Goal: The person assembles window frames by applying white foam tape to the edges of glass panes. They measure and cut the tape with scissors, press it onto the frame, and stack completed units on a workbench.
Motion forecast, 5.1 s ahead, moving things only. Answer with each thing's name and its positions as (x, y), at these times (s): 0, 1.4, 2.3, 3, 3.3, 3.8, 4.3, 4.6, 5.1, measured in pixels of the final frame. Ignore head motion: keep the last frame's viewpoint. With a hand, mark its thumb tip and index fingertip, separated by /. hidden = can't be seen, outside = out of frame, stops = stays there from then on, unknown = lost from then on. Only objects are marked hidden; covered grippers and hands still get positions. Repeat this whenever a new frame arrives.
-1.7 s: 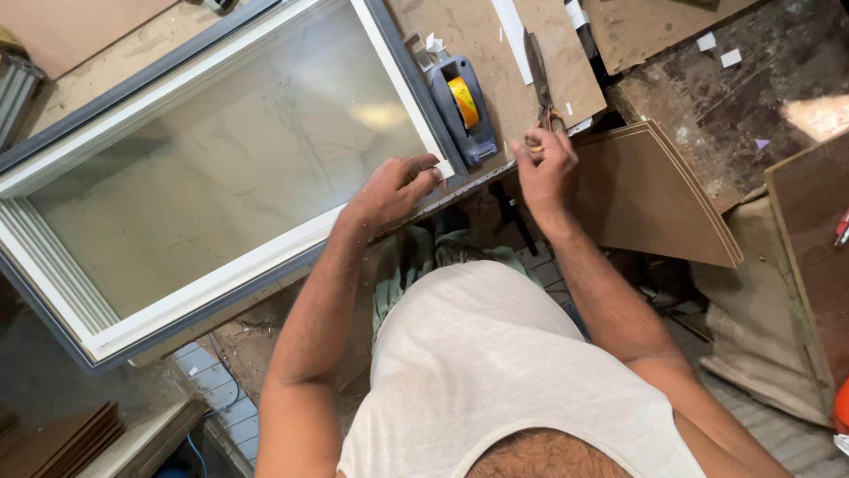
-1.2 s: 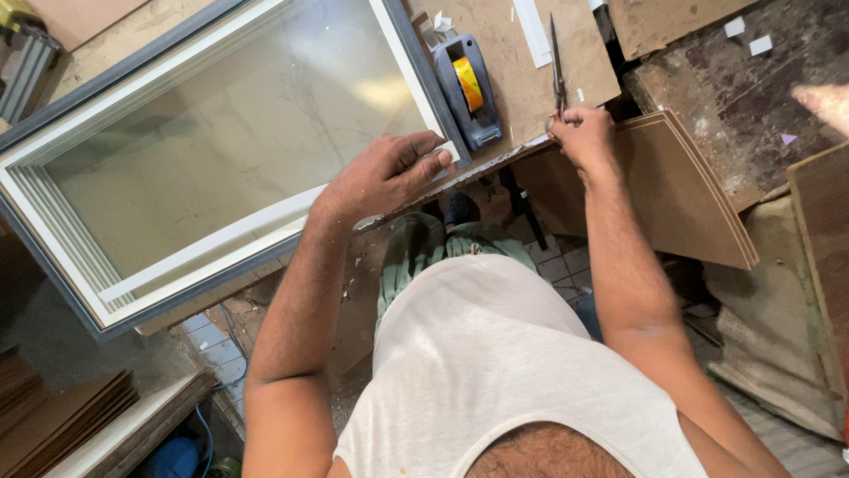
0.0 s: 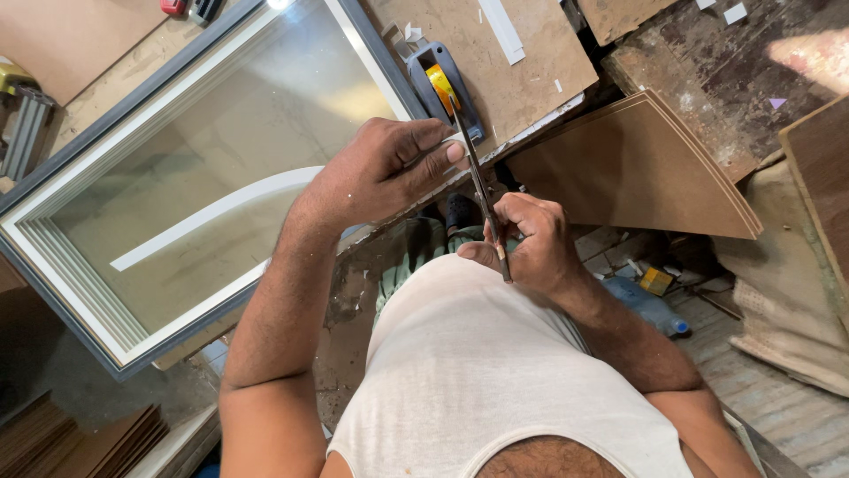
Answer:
metal scissors: (486, 202) (483, 52) (501, 70) stops
white tape strip: (272, 185) (173, 207) (199, 246) (144, 152) (95, 109) (88, 100) (98, 81) stops
white tape strip: (272, 185) (188, 201) (219, 238) (209, 228) (209, 228) (209, 228) (209, 228) (198, 239) (179, 269)
left hand: (464, 151)/(440, 167) (408, 153)/(407, 118) (217, 255)/(203, 232) (108, 212)/(87, 200) (106, 186)/(69, 176) (104, 179)/(57, 161) (75, 203)/outside (92, 307)/(49, 319) (97, 321)/(50, 325)
right hand: (457, 258)/(498, 238) (477, 85)/(482, 79) (404, 127)/(411, 110) outside outside outside (292, 34)/outside (386, 148)/(398, 119) (365, 187)/(368, 151)

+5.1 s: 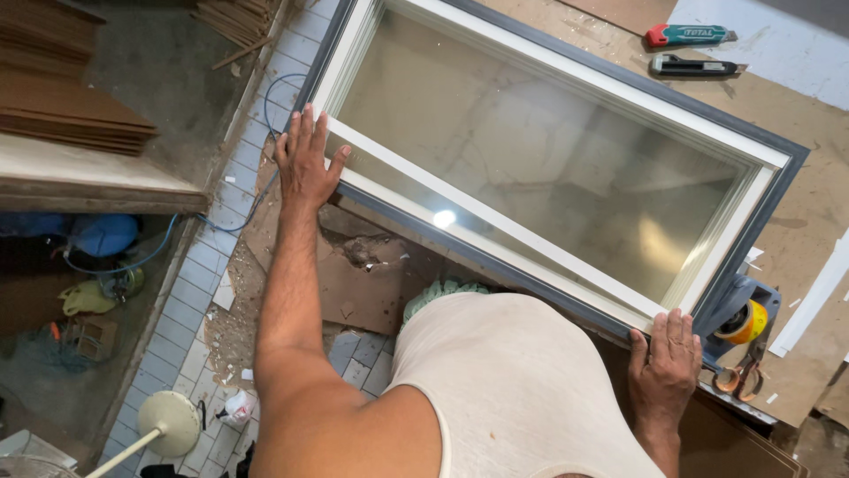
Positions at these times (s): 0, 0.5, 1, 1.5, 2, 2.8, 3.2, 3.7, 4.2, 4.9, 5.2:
white tape strip: (488, 219) (459, 242) (482, 243) (504, 256) (519, 265) stops
left hand: (353, 141)/(326, 100) (312, 164)/(298, 149) (297, 123)/(275, 112) (314, 140)/(299, 131) (342, 165)/(323, 154) (446, 244)/(416, 232) outside (779, 240)/(779, 221) outside outside outside
right hand: (633, 325)/(660, 307) (626, 338)/(651, 322) (651, 349)/(671, 339) (658, 367)/(686, 356) (794, 375)/(813, 384) outside outside outside (835, 445)/(813, 433) outside/(799, 445) outside/(830, 472)

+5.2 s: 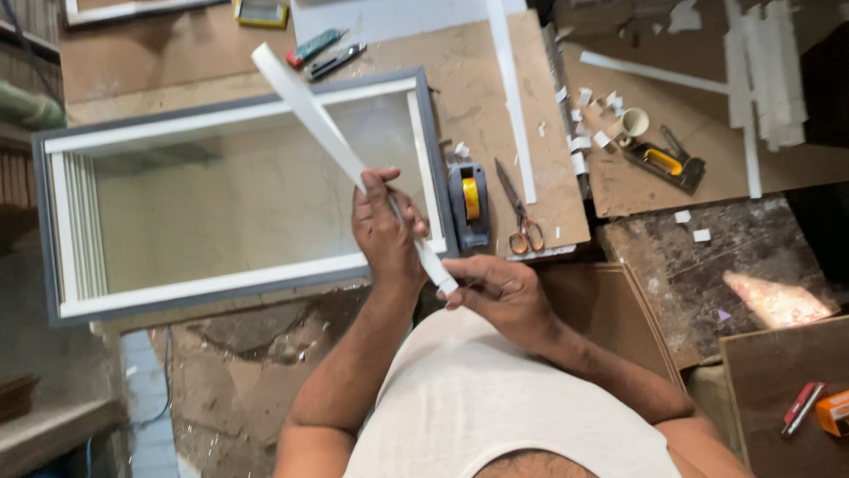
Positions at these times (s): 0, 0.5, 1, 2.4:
long white tape strip: (348, 159) (354, 149) (356, 195) (448, 254)
left hand: (365, 179)/(396, 177) (377, 175)/(411, 178) (225, 114)/(265, 114) (439, 268)/(438, 276)
right hand: (455, 299)/(444, 265) (459, 284)/(453, 254) (471, 262)/(466, 248) (512, 227)/(529, 226)

